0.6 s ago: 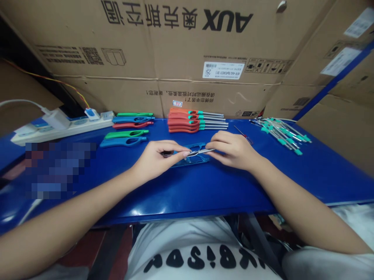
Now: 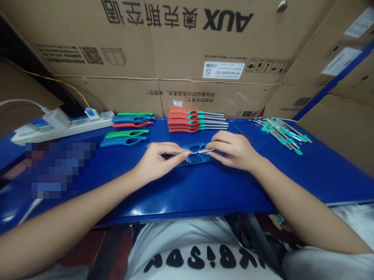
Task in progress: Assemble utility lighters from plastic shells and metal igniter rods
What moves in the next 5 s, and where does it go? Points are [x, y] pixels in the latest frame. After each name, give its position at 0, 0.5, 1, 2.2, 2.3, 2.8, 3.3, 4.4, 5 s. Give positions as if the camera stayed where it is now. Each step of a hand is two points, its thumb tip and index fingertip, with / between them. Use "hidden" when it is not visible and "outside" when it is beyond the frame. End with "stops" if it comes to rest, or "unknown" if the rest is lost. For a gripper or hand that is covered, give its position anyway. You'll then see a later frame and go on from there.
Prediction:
metal igniter rod with white wires: [202, 152] [201, 154] [202, 153] [196, 159] [196, 159] [189, 154] [204, 153] [205, 161] [207, 152]
left hand: [191, 155]/[191, 159] [194, 155]/[195, 154] [193, 160]/[194, 152] [194, 163]/[193, 160] [195, 164]/[192, 160] [196, 164]/[194, 153] [190, 160]/[192, 151] [188, 152]/[189, 150] [189, 152]/[186, 150]
right hand: [209, 153]/[206, 150] [207, 154]/[204, 152] [207, 154]/[204, 152] [202, 159]/[198, 155] [203, 159]/[196, 155] [209, 152]/[193, 150] [212, 152]/[204, 151] [215, 162]/[206, 162] [212, 153]/[207, 153]

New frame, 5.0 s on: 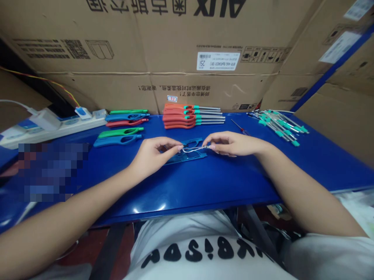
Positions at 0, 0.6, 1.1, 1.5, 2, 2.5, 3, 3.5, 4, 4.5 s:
metal igniter rod with white wires: [203, 147] [204, 145] [202, 151] [201, 154] [202, 155] [202, 156] [202, 156] [202, 156] [201, 156] [198, 158]
left hand: [184, 148]/[181, 147] [185, 149]/[183, 151] [183, 154]/[184, 153] [182, 155]/[183, 154] [183, 156]/[185, 155] [183, 155]/[185, 154] [182, 153]/[183, 154] [180, 157]/[182, 159] [178, 162]/[180, 158] [181, 166]/[190, 152]
right hand: [208, 148]/[203, 149] [210, 145]/[204, 145] [208, 153]/[206, 150] [207, 154]/[206, 154] [206, 155]/[207, 156] [208, 155]/[208, 158] [210, 154]/[210, 158] [210, 154]/[210, 157] [209, 154]/[210, 157] [202, 161]/[198, 157]

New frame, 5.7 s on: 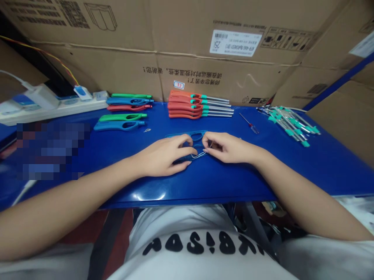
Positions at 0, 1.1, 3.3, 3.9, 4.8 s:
metal igniter rod with white wires: [202, 153] [201, 155] [228, 153] stops
blue lighter shell half: [187, 158] [187, 158] [193, 150] stops
left hand: [189, 162]/[195, 155] [189, 161]/[193, 158] [185, 154]/[189, 155] stops
right hand: [206, 152]/[206, 151] [210, 153]/[205, 155] [268, 121]/[269, 119] unknown

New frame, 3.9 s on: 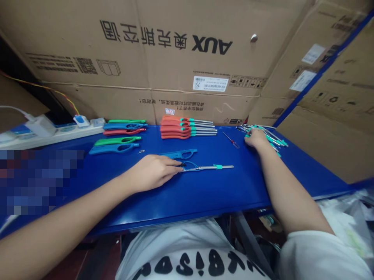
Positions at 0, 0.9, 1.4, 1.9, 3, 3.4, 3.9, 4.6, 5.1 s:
blue lighter shell half: [185, 167] [185, 168] [185, 168] [186, 168] [180, 170] [178, 171] stops
teal plastic trigger: hidden [205, 161] [203, 161] [201, 158] [191, 165] [186, 167] stops
left hand: [177, 173]/[184, 171] [177, 172]/[184, 171] [180, 171]/[183, 169] [182, 173]/[183, 169] [183, 177]/[183, 167] stops

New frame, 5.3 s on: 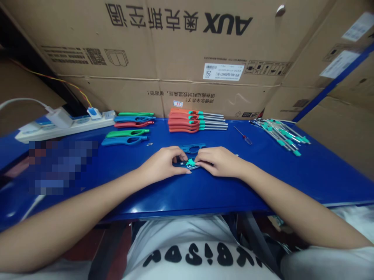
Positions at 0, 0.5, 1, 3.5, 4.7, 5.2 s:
small clear gas cartridge: hidden hidden hidden hidden [188, 155] [175, 145]
left hand: [191, 173]/[187, 162] [192, 168]/[191, 157] [186, 162]/[183, 163] [183, 170]/[194, 165] [193, 160]/[196, 147] [182, 138]/[181, 150]
right hand: [197, 164]/[196, 166] [198, 165]/[197, 167] [197, 166]/[199, 166] [263, 126]/[266, 127] [184, 159]/[187, 154] [194, 171]/[192, 170]

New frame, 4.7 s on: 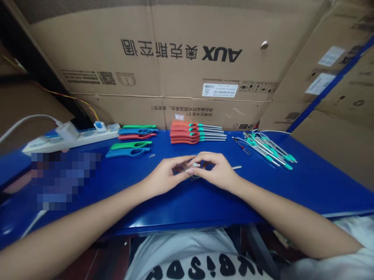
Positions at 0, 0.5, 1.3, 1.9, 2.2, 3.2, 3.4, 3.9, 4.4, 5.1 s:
small clear gas cartridge: [191, 166] [178, 157] [188, 163] [189, 165] [189, 166] [188, 162] [188, 162] [189, 163] [190, 164] [189, 167]
left hand: [196, 171]/[198, 158] [185, 150]/[184, 161] [192, 164]/[191, 164] [195, 166]/[192, 165] [196, 167]/[192, 165] [194, 163]/[190, 164] [193, 163]/[189, 162] [195, 164]/[192, 163] [195, 165]/[193, 164] [196, 169]/[196, 168]
right hand: [187, 170]/[190, 166] [196, 181]/[194, 181] [195, 165]/[196, 165] [197, 166]/[196, 159] [196, 167]/[195, 162] [198, 164]/[195, 162] [198, 161]/[196, 160] [197, 162]/[196, 164] [198, 162]/[197, 165] [196, 163]/[200, 168]

